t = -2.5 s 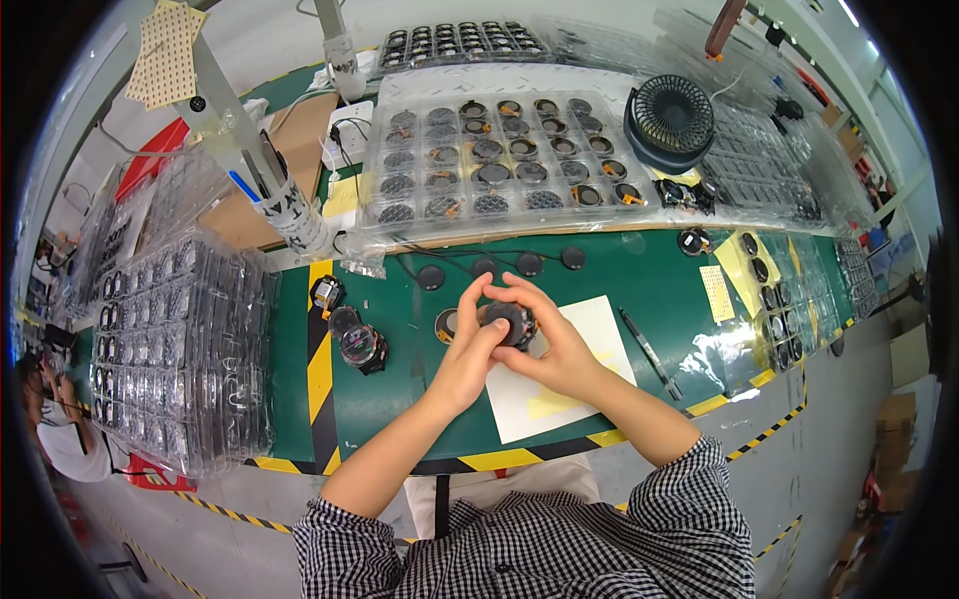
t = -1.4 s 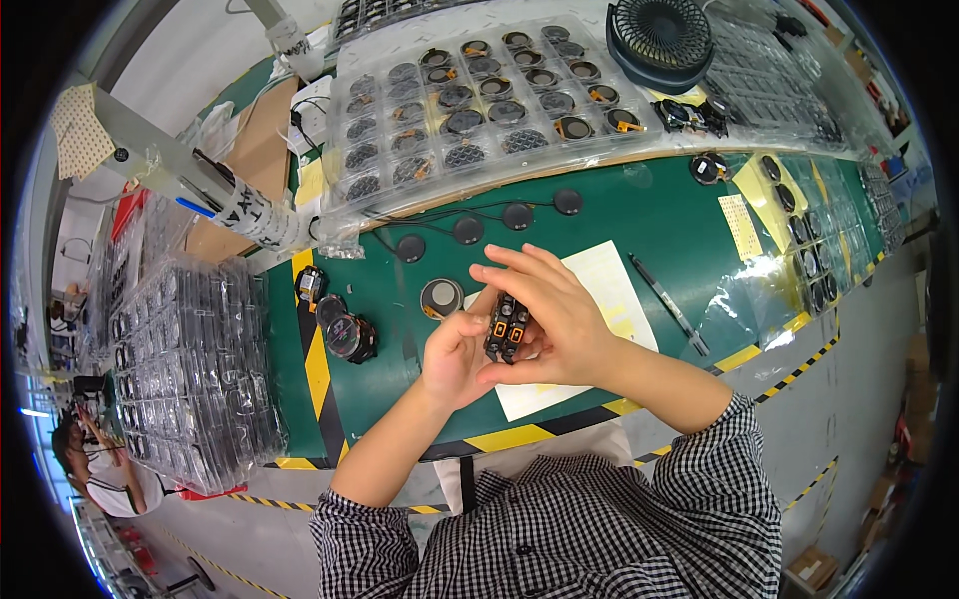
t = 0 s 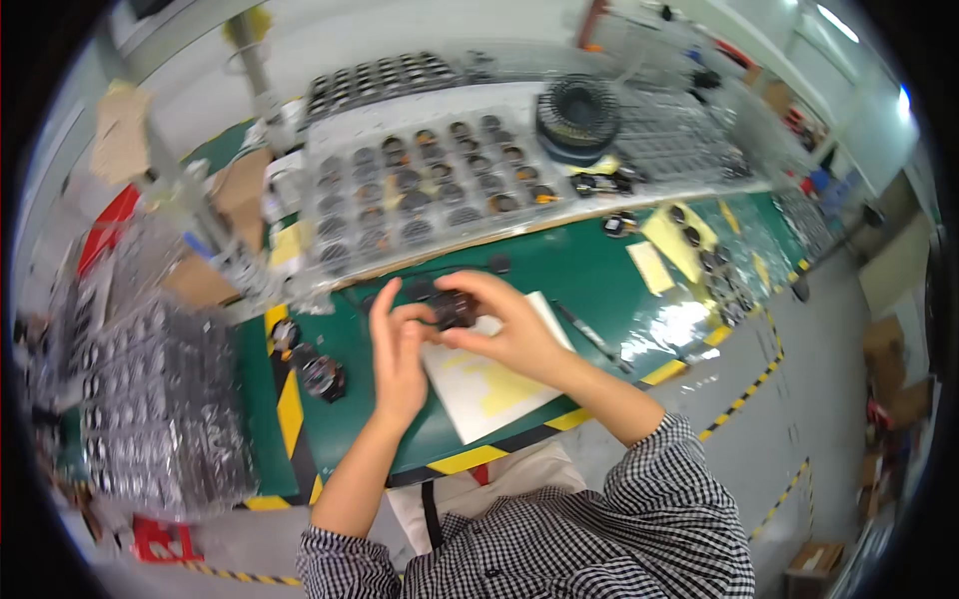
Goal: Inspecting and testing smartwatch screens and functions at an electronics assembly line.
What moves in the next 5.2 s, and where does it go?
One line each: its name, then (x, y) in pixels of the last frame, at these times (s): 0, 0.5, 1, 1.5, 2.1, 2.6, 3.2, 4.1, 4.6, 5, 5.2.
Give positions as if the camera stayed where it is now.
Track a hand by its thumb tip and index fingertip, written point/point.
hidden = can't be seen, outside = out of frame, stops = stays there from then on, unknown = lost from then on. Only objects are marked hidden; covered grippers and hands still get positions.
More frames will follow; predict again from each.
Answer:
black smartwatch with orange buttons: (454, 308) (702, 253) (709, 213) (693, 211) hidden hidden hidden hidden hidden hidden hidden
black smartwatch with orange buttons: (463, 311) (705, 257) (710, 218) (711, 228) (736, 233) (699, 216) (695, 212) hidden hidden hidden hidden
round black smartwatch: (319, 373) (319, 373) (319, 373) (319, 373) (319, 373) (319, 373) (319, 373) (319, 373) (319, 373) (315, 373) (296, 363)
left hand: (412, 324)/(393, 283) (452, 348)/(439, 304) (451, 355)/(442, 312) (451, 358)/(445, 314) (446, 342)/(438, 298) (388, 311)/(374, 276) (401, 323)/(394, 285) (420, 359)/(392, 325) (419, 350)/(386, 307) (340, 384)/(309, 354) (321, 371)/(287, 344)
right hand: (451, 343)/(443, 285) (687, 266)/(693, 240) (695, 223)/(705, 203) (700, 228)/(708, 211) (714, 236)/(712, 227) (705, 228)/(700, 204) (692, 213)/(694, 203) (675, 226)/(669, 207) (515, 357)/(499, 337) (467, 371)/(449, 351) (479, 362)/(465, 341)

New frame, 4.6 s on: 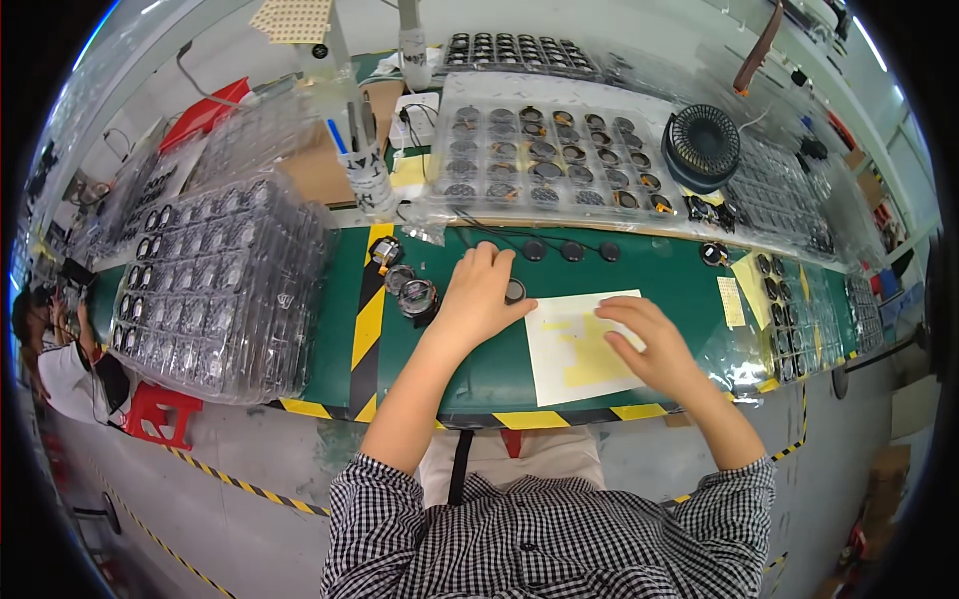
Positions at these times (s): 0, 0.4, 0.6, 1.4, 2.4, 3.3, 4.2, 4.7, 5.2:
round black smartwatch: (415, 295) (418, 294) (406, 277) (418, 245) (537, 262) (539, 273) (541, 269) stops
round black smartwatch: (399, 279) hidden hidden hidden (585, 268) (585, 281) (586, 277) stops
left hand: (523, 305)/(505, 256) (435, 313)/(414, 276) (424, 294)/(399, 258) (398, 236)/(415, 216) (522, 265)/(535, 241) (526, 286)/(536, 249) (547, 292)/(537, 246) (551, 294)/(539, 245) (545, 284)/(538, 244)
right hand: (613, 338)/(607, 314) (566, 337)/(556, 313) (579, 333)/(572, 310) (449, 334)/(447, 277) (585, 271)/(580, 245) (579, 294)/(582, 257) (574, 300)/(584, 252) (574, 294)/(587, 250) (579, 289)/(584, 251)

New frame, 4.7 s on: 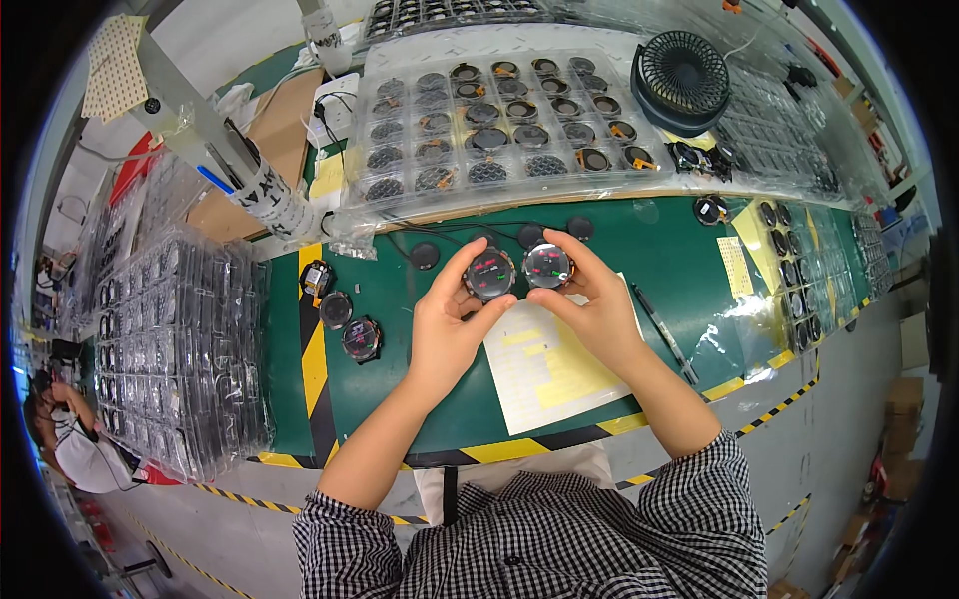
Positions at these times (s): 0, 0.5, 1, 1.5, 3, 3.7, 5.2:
round black smartwatch: (490, 273) (485, 270) (491, 282) (494, 284) (488, 286) (539, 474) (472, 280)
left hand: (505, 302)/(481, 242) (494, 292)/(478, 241) (481, 293)/(487, 249) (484, 296)/(491, 253) (489, 292)/(489, 257) (537, 469)/(545, 453) (472, 283)/(478, 248)
right hand: (534, 297)/(544, 237) (538, 292)/(541, 238) (540, 293)/(537, 250) (544, 294)/(537, 253) (558, 284)/(538, 252) (552, 292)/(549, 270) (558, 247)/(531, 232)

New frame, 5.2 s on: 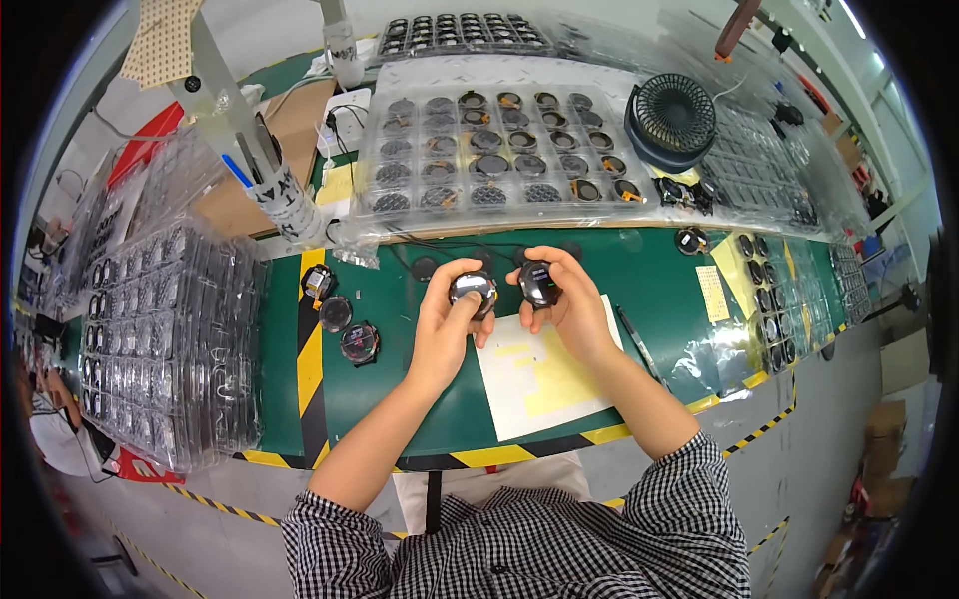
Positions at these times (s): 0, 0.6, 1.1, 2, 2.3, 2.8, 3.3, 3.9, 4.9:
round black smartwatch: (472, 294) (477, 305) (474, 299) (464, 301) (463, 290) (461, 288) (464, 289) (488, 313) (486, 310)
round black smartwatch: (539, 283) (536, 296) (533, 293) (534, 282) (528, 271) (528, 273) (535, 283) (518, 303) (507, 298)
left hand: (472, 295)/(480, 264) (456, 284)/(481, 275) (465, 292)/(478, 270) (498, 306)/(470, 274) (490, 303)/(461, 259) (489, 301)/(460, 257) (476, 295)/(460, 259) (526, 336)/(493, 286) (511, 326)/(482, 280)
right hand: (553, 268)/(528, 253) (560, 267)/(525, 268) (549, 286)/(523, 260) (563, 265)/(527, 252) (549, 275)/(527, 245) (550, 274)/(526, 245) (549, 275)/(522, 258) (547, 280)/(524, 271) (532, 346)/(505, 330)

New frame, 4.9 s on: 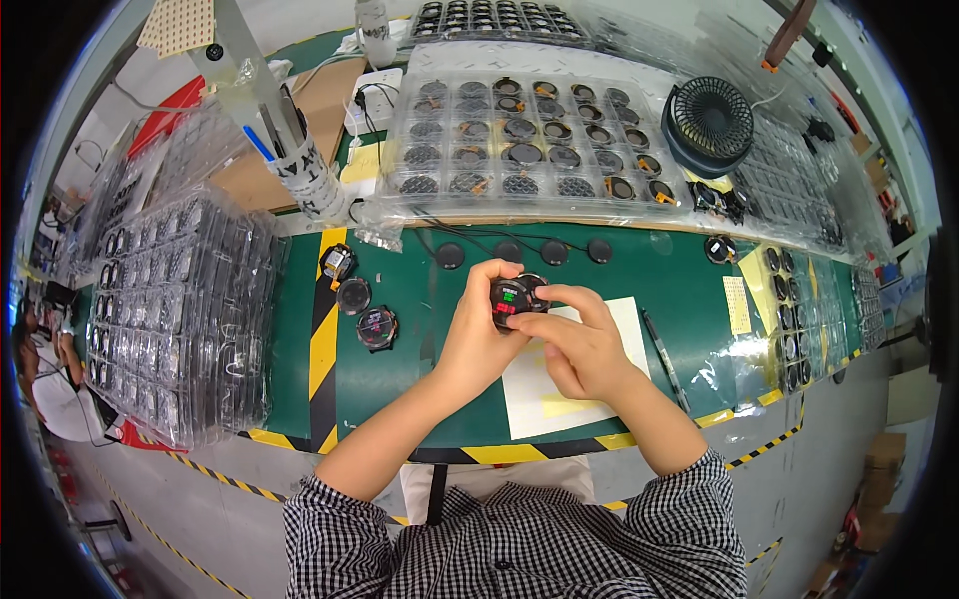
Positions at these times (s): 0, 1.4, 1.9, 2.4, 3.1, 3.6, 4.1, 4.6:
round black smartwatch: (509, 302) (503, 313) (482, 302) (480, 298) (482, 303) (490, 309) (492, 303) (485, 296)
round black smartwatch: (532, 292) (556, 296) (557, 296) (561, 294) (569, 302) (570, 298) (565, 294) (563, 295)
left hand: (534, 321)/(508, 271) (544, 332)/(508, 280) (512, 300)/(494, 281) (510, 301)/(493, 280) (460, 275)/(507, 259) (483, 292)/(516, 272) (518, 307)/(508, 272) (511, 298)/(501, 266)
right hand: (555, 344)/(530, 326) (590, 266)/(536, 266) (587, 267)/(542, 266) (589, 266)/(546, 260) (536, 329)/(573, 256) (552, 311)/(575, 248) (592, 263)/(555, 250) (590, 265)/(552, 253)

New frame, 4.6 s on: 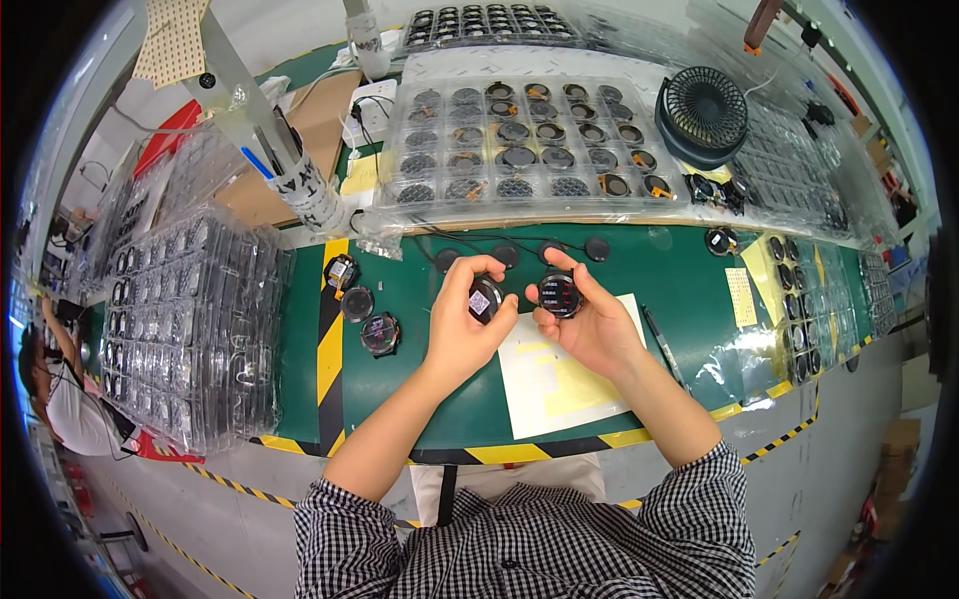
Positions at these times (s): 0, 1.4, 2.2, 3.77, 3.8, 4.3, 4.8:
round black smartwatch: (559, 295) (561, 288) (557, 289) (544, 335) (543, 334) (545, 349) (545, 349)
black smartwatch with lit screen: (381, 334) (381, 334) (381, 334) (381, 337) (381, 339) (516, 303) (536, 310)
left hand: (509, 300)/(496, 270) (477, 288)/(486, 245) (489, 281)/(482, 269) (403, 354)/(379, 309) (405, 354)/(380, 309) (516, 321)/(512, 270) (543, 333)/(539, 277)
right hand: (584, 264)/(547, 253) (584, 272)/(552, 258) (600, 256)/(547, 258) (525, 361)/(516, 304) (523, 362)/(515, 307) (516, 312)/(508, 269) (547, 316)/(535, 279)

